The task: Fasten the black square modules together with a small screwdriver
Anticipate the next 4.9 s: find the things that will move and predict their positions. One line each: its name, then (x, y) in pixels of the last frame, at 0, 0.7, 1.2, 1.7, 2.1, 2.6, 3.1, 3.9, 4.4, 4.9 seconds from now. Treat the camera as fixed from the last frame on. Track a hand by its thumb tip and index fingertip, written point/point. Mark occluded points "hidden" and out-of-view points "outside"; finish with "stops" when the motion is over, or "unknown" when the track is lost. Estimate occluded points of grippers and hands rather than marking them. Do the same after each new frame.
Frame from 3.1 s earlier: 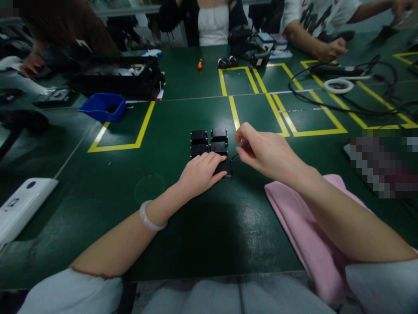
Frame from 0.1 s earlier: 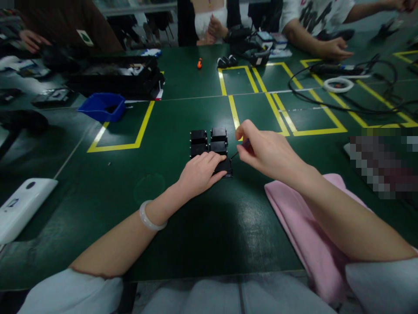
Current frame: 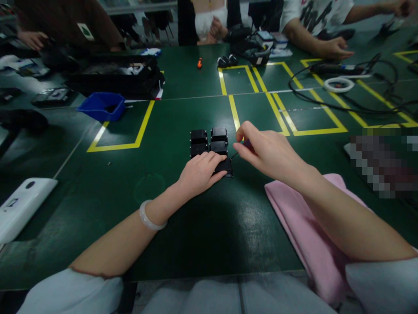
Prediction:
right hand: (237, 145)/(238, 140) (237, 146)/(238, 142) (236, 146)/(238, 143) (225, 137)/(231, 137) (228, 138)/(231, 138) (230, 139)/(232, 138) (235, 140)/(231, 136) (232, 141)/(232, 138) (234, 141)/(231, 137) (235, 146)/(232, 140)

